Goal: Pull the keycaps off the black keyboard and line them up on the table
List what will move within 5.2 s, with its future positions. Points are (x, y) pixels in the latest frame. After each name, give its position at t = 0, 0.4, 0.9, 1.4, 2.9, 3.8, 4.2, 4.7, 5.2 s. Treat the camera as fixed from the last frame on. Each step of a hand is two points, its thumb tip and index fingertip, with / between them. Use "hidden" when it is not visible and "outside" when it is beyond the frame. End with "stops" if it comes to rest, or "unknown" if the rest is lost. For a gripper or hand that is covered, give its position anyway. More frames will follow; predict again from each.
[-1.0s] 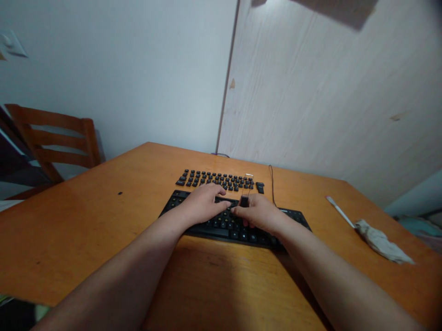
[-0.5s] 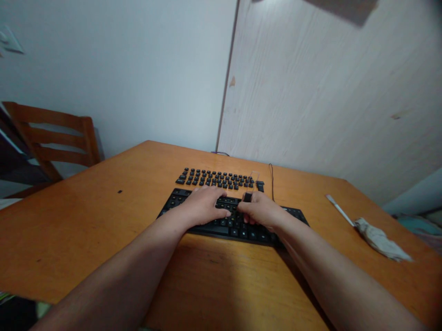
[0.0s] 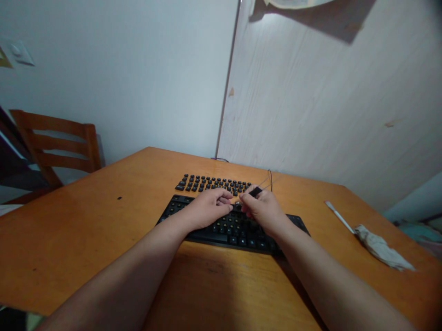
wire keycap puller with black handle: (255, 192) (251, 195) (245, 203) (257, 195) (249, 195) (248, 196) (260, 186) (278, 193) (261, 203)
black keycap: (238, 203) (232, 200) (230, 199) (244, 191) (241, 194) stops
left hand: (233, 207)/(235, 201) (231, 207)/(233, 200) (229, 203)/(229, 193) (223, 191)/(222, 188) (218, 191)/(218, 194) (218, 191)/(218, 194) (218, 191)/(219, 195) (223, 197)/(222, 200) (226, 202)/(224, 204)
right hand: (240, 194)/(244, 200) (235, 195)/(238, 201) (234, 206)/(231, 198) (246, 196)/(245, 191) (243, 196)/(243, 194) (244, 197)/(242, 193) (251, 183)/(250, 184) (264, 193)/(266, 195) (250, 209)/(251, 214)

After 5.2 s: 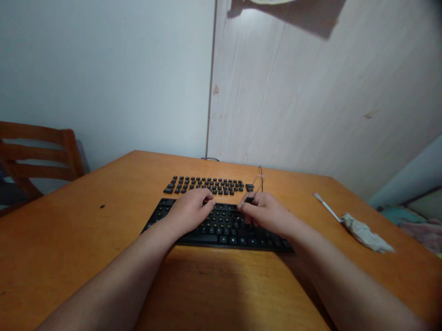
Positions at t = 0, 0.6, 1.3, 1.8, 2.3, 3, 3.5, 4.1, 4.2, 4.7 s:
wire keycap puller with black handle: (249, 200) (243, 208) (242, 208) (241, 210) (243, 208) (249, 199) (246, 203) (241, 210) (239, 210) (249, 201)
black keycap: hidden hidden hidden hidden (234, 221) (234, 212) (226, 209) (223, 204) (223, 205) (235, 195)
left hand: (215, 202)/(214, 204) (216, 203)/(214, 205) (216, 204)/(215, 205) (217, 205)/(215, 205) (223, 219)/(218, 207) (223, 208)/(224, 203) (228, 209)/(230, 208) (223, 206)/(224, 197) (223, 207)/(224, 197) (217, 195)/(217, 192)
right hand: (239, 207)/(240, 212) (233, 216)/(235, 221) (232, 216)/(234, 223) (230, 217)/(232, 224) (236, 214)/(236, 223) (236, 202)/(239, 211) (229, 203)/(228, 209) (229, 210)/(227, 202) (228, 211)/(226, 203) (238, 200)/(236, 195)

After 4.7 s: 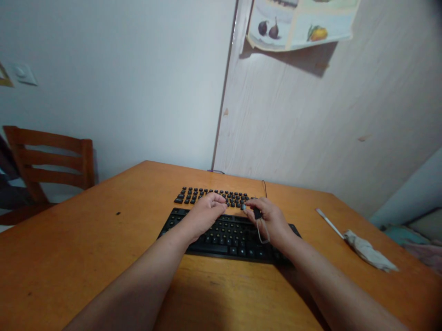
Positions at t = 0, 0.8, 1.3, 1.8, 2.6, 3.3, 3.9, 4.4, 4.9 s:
wire keycap puller with black handle: (257, 213) (253, 206) (251, 207) (251, 208) (254, 204) (269, 218) (260, 226) (262, 225) (269, 218)
left hand: (228, 206)/(227, 203) (221, 199)/(219, 201) (220, 200)/(220, 203) (220, 201)/(220, 204) (220, 202)/(220, 204) (224, 208)/(224, 211) (224, 209)/(224, 212) (231, 219)/(230, 217) (233, 221)/(232, 218)
right hand: (247, 212)/(244, 207) (248, 206)/(245, 204) (247, 207)/(246, 207) (247, 207)/(246, 207) (248, 203)/(247, 201) (253, 218)/(262, 227) (245, 225)/(252, 233) (250, 229)/(255, 233) (255, 221)/(261, 229)

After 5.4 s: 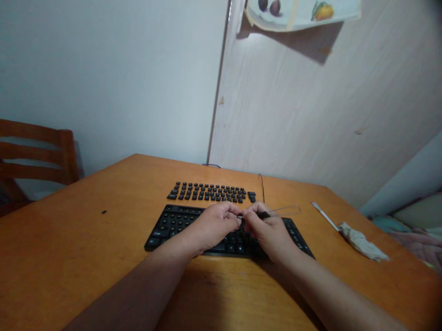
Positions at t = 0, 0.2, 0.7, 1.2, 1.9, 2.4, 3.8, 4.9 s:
wire keycap puller with black handle: (262, 215) (261, 217) (253, 225) (254, 225) (259, 201) (254, 201) (274, 196) (300, 204)
black keycap: (240, 217) (238, 217) (235, 214) (237, 216) (250, 199) (246, 201) stops
left hand: (241, 223)/(244, 219) (239, 220)/(240, 218) (237, 217)/(235, 209) (234, 212)/(233, 206) (208, 185)/(206, 188) (207, 185)/(205, 188) (205, 185)/(204, 187) (156, 165)/(156, 168)
right hand: (245, 211)/(249, 222) (242, 210)/(245, 220) (241, 223)/(238, 214) (243, 220)/(241, 215) (254, 201)/(253, 199) (250, 202)/(249, 200) (263, 192)/(261, 193) (285, 198)/(282, 201)

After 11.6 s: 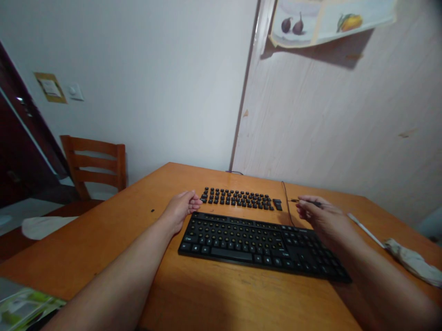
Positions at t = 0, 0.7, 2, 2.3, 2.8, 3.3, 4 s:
wire keycap puller with black handle: (314, 203) (228, 214) (203, 232) (204, 228) (203, 228) (204, 227) (203, 232)
right hand: (298, 202)/(299, 199) (216, 218)/(220, 214) (194, 241)/(195, 237) (195, 238)/(197, 234) (195, 238)/(196, 242) (196, 235)/(198, 241) (195, 239)/(196, 242)

